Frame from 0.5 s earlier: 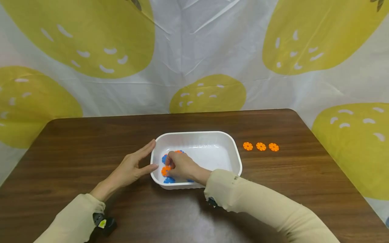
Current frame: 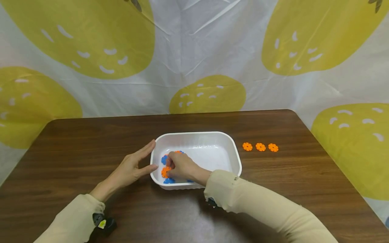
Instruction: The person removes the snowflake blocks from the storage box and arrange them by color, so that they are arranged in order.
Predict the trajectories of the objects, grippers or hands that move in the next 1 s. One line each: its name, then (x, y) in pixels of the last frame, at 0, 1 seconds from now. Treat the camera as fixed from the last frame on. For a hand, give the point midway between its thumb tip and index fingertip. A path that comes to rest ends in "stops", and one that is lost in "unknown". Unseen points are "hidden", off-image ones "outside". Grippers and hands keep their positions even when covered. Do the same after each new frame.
orange snowflake block: (167, 172) (174, 165)
right hand: (173, 168) (178, 162)

